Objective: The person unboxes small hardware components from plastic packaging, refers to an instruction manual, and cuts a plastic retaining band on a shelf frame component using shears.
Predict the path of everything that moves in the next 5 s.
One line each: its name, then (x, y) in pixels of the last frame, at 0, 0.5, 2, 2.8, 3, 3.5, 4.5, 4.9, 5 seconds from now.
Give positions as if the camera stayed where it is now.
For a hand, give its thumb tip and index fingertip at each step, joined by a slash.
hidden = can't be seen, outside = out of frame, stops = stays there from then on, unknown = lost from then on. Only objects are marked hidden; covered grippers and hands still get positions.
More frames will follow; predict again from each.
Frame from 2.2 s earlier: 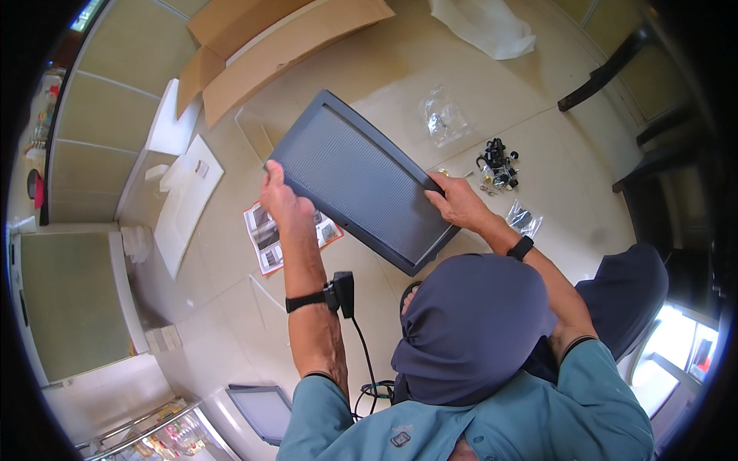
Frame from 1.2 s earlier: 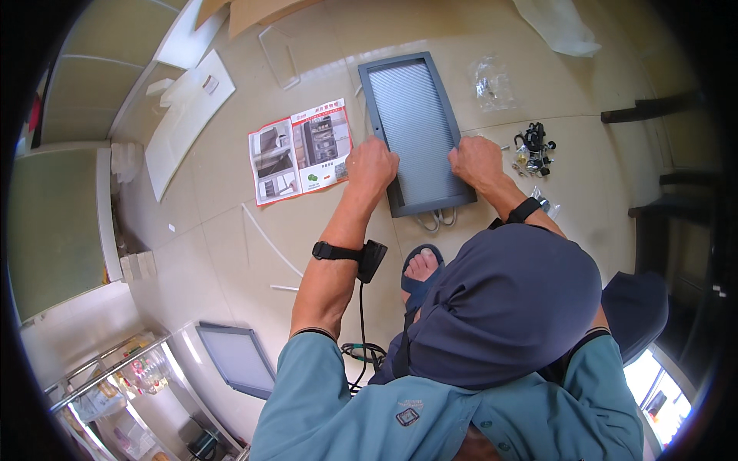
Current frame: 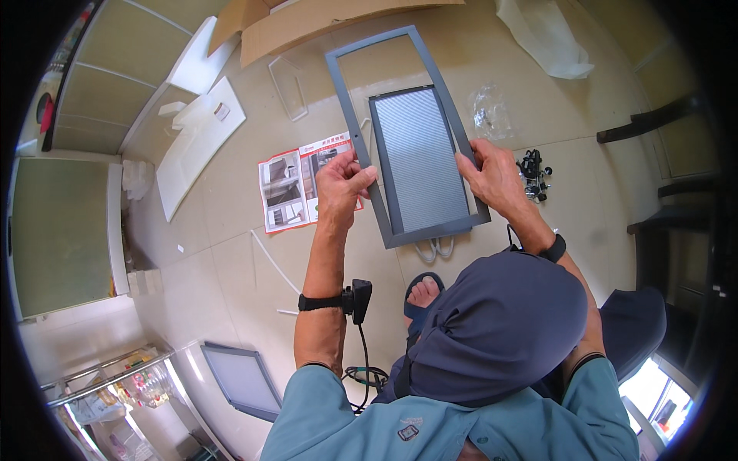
gray rectangular metal frame: (406, 134) (408, 133) (409, 141) (422, 164) (418, 163) (421, 158) (446, 171) (436, 171) (436, 170)
left hand: (375, 169)/(370, 152) (376, 169)/(371, 152) (375, 175)/(375, 161) (393, 185)/(393, 178) (390, 185)/(390, 178) (394, 185)/(392, 178) (398, 212)/(390, 200) stops
right hand: (459, 157)/(468, 154) (461, 158)/(469, 153) (455, 174)/(466, 172) (456, 186)/(467, 189) (454, 186)/(466, 187) (457, 184)/(469, 184) (471, 194)/(481, 189) stops

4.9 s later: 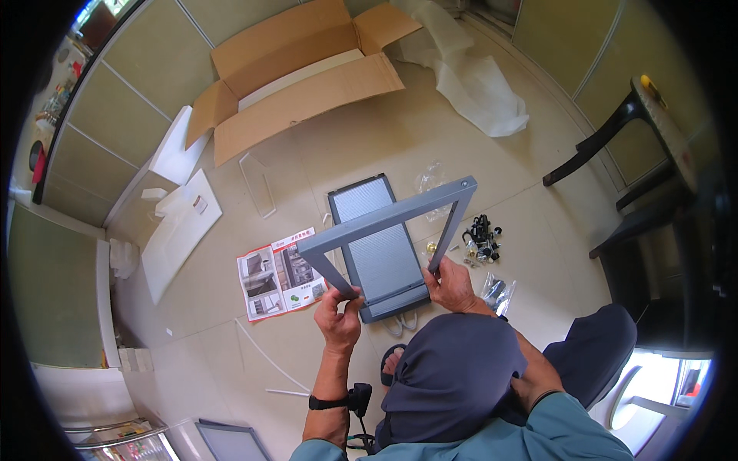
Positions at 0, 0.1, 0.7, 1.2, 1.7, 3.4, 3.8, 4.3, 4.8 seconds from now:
gray rectangular metal frame: (390, 254) (389, 253) (346, 239) (342, 245) (358, 247) (373, 239) (380, 235) (396, 223) (406, 219)
left hand: (358, 296)/(350, 291) (358, 295)/(349, 289) (321, 267)/(321, 261) (314, 268)/(315, 265) (326, 273)/(322, 267) (364, 252)/(360, 245) (382, 240)/(373, 234) (407, 229)/(397, 222) (421, 226)/(415, 219)
right hand: (424, 272)/(433, 266) (424, 271)/(433, 264) (434, 214)/(395, 229) (410, 230)/(384, 227) (407, 264)/(405, 247) (410, 274)/(417, 273) (414, 269)/(420, 270) (420, 265)/(424, 267) (423, 265)/(425, 265)

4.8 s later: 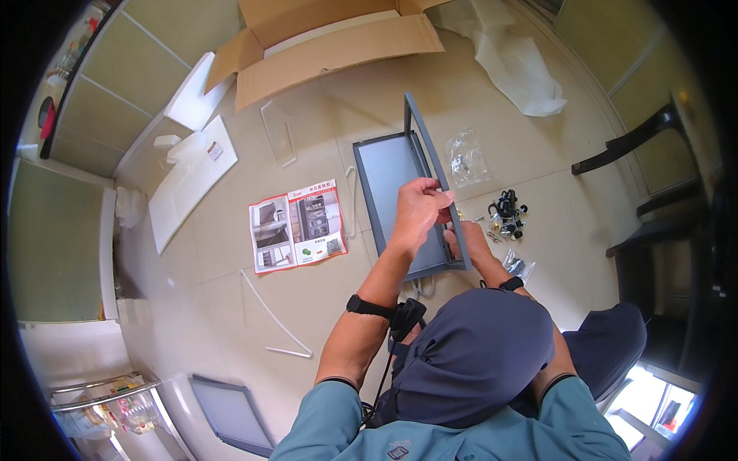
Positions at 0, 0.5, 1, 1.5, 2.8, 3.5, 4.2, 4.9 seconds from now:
gray rectangular metal frame: (436, 184) (440, 185) (448, 186) (445, 182) (445, 183) (443, 184) (433, 183) (409, 201)
left hand: (454, 192)/(447, 185) (458, 190)/(449, 186) (371, 231)/(352, 224) (389, 247)/(383, 244) (389, 249)/(379, 248) (387, 250)/(380, 248) (388, 250)/(378, 248) (395, 251)/(391, 247)
right hand: (445, 235)/(447, 235) (459, 217)/(454, 204) (470, 208)/(470, 186) (473, 203)/(471, 184) (474, 207)/(470, 192) (470, 209)/(469, 191) (446, 217)/(451, 194) (385, 248)/(401, 256)

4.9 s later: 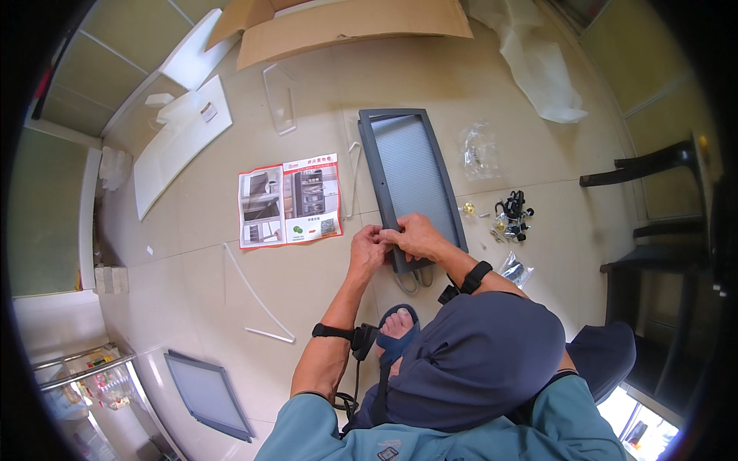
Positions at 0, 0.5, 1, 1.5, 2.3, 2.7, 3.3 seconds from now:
gray rectangular metal frame: (412, 187) (413, 185) (416, 182) (424, 161) (307, 195) (310, 190) (303, 178)
gray-edged ribbed translucent panel: (411, 188) (413, 186) (416, 182) (425, 161) (306, 195) (310, 190) (303, 178)
left hand: (391, 238)/(386, 232) (382, 235)/(388, 232) (404, 227)/(396, 227) (410, 195)/(403, 189) (299, 238)/(295, 229) (299, 234)/(295, 233) (354, 177)/(328, 143)
right hand: (382, 234)/(398, 244) (389, 231)/(408, 234) (414, 225)/(414, 229) (462, 175)/(456, 179) (460, 192)/(457, 196) (510, 204)/(506, 204) (564, 243)/(560, 239)

